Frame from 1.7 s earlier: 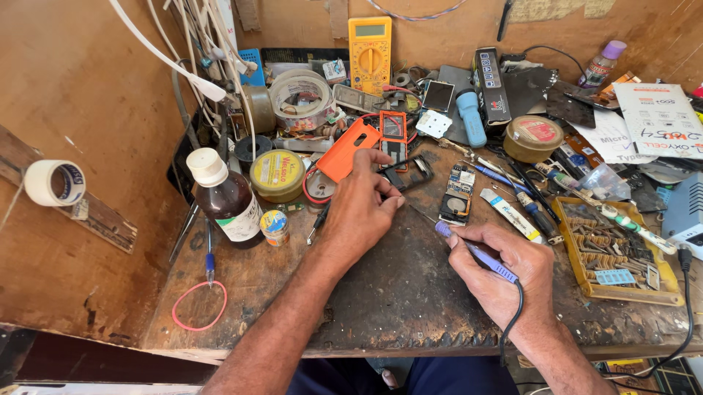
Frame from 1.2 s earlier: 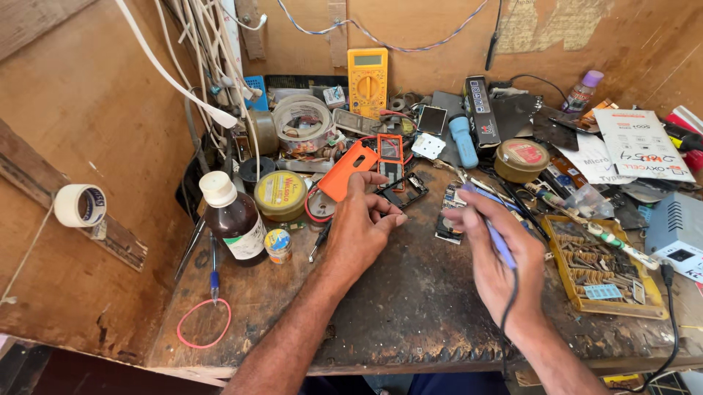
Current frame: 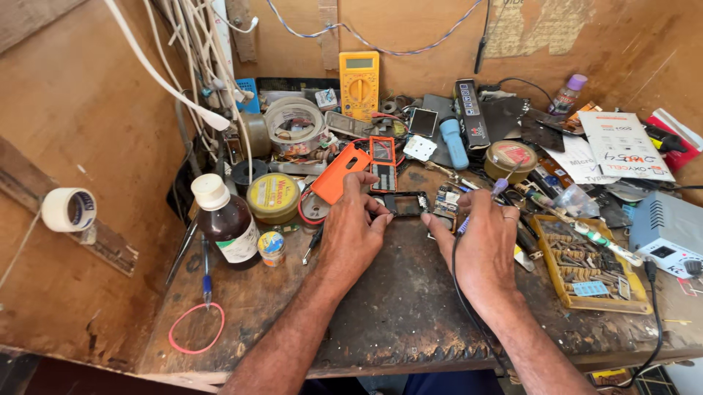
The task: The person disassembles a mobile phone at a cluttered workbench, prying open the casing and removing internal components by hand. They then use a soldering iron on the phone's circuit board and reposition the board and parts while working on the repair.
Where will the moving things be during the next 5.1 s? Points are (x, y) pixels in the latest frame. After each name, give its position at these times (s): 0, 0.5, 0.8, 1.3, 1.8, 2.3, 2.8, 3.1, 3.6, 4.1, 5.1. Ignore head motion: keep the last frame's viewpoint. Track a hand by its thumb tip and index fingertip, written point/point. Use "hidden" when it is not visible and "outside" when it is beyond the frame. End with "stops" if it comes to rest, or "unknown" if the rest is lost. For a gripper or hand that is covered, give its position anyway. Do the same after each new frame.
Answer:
purple soldering iron: (479, 206) (477, 221) (475, 223) (485, 228) (478, 230) (481, 231) (504, 228) (512, 233) (517, 220) (504, 248) (500, 252)
black phone housing frame: (404, 205) (403, 201) (401, 190) (403, 187) (414, 182) stops
phone circuit board with screen: (446, 205) (441, 225) (439, 226) (445, 228) (438, 228) stops
left hand: (386, 217)/(370, 181) (384, 216)/(375, 181) (384, 203)/(376, 171) (386, 203)/(381, 173) (407, 220)/(403, 186) (414, 223)/(408, 189) stops
right hand: (433, 220)/(464, 205) (434, 247)/(457, 224) (429, 250)/(452, 227) (438, 256)/(460, 230) (432, 257)/(453, 229) (433, 258)/(455, 228) (478, 226)/(478, 213) (510, 220)/(494, 198) (493, 218)/(489, 210) (482, 240)/(476, 231) (476, 244)/(473, 237)

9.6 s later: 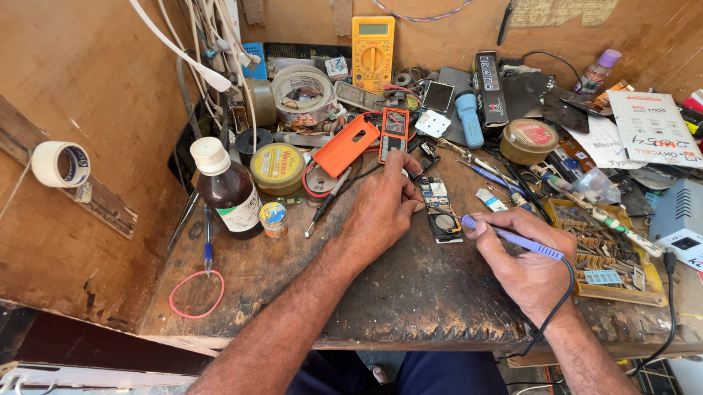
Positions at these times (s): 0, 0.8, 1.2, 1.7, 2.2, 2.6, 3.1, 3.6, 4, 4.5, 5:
purple soldering iron: (503, 234) (524, 219) (506, 193) (457, 188) (460, 188) (461, 187) (462, 188) (494, 183) (513, 186) (502, 211) (511, 223)
left hand: (417, 201)/(412, 171) (416, 201)/(413, 171) (414, 200)/(410, 168) (413, 199)/(407, 160) (414, 200)/(408, 161) (415, 201)/(408, 159) (418, 200)/(402, 157) (414, 203)/(404, 162) (412, 202)/(408, 161) (412, 200)/(410, 161) (416, 199)/(416, 162)
right hand: (478, 225)/(477, 217) (502, 207)/(502, 187) (477, 189)/(472, 174) (426, 203)/(429, 179) (429, 201)/(437, 186) (432, 201)/(443, 187) (432, 200)/(445, 186) (451, 183)/(473, 180) (502, 169)/(490, 151) (479, 206)/(482, 188) (483, 219)/(484, 208)

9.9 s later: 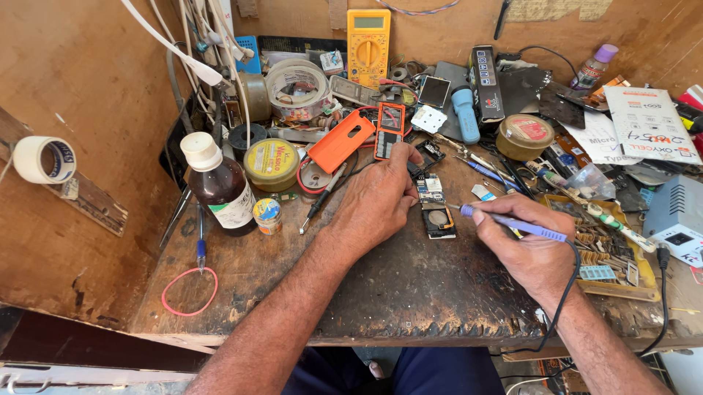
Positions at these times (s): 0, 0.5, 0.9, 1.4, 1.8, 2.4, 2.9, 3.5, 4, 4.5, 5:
purple soldering iron: (505, 221) (517, 214) (514, 214) (516, 212) (518, 209) (519, 201) outside outside outside hidden hidden
phone circuit board with screen: (435, 206) (435, 206) (435, 206) (435, 206) (435, 206) (435, 206) (435, 206) (435, 206) (435, 206) (435, 206) (445, 183)
left hand: (411, 195)/(414, 160) (412, 196)/(414, 161) (409, 197)/(411, 162) (411, 198)/(410, 162) (390, 166)/(386, 144) (394, 172)/(391, 150) (391, 175)/(390, 154) (393, 176)/(393, 156) (387, 173)/(388, 154) (399, 170)/(393, 160) (465, 220)/(446, 197)
right hand: (480, 216)/(480, 205) (491, 208)/(493, 197) (488, 209)/(490, 197) (491, 206)/(492, 193) (496, 199)/(497, 187) (498, 192)/(504, 177) outside outside outside (460, 193)/(464, 192) (467, 164)/(466, 176)

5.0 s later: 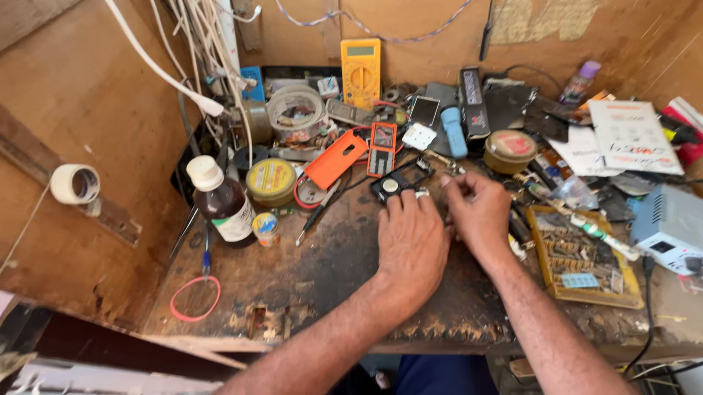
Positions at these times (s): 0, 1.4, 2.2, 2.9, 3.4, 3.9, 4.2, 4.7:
black phone housing frame: (402, 181) (402, 181) (402, 181) (402, 181) (402, 181) (394, 188) stops
phone circuit board with screen: (423, 195) (421, 212) (410, 211) (401, 204) (400, 192) (400, 176) (400, 183) (395, 180)
left hand: (442, 230)/(424, 208) (402, 264)/(404, 238) (389, 232)/(401, 180) (369, 197)/(367, 150) (376, 200)/(361, 144) (370, 201)/(355, 135) (364, 203)/(353, 136) (363, 201)/(351, 135)
right hand: (446, 178)/(447, 189) (443, 177)/(447, 186) (416, 228)/(406, 192) (405, 214)/(405, 198) (406, 196)/(408, 180) (400, 174)/(400, 162) (396, 178)/(398, 170) (392, 178)/(389, 164)

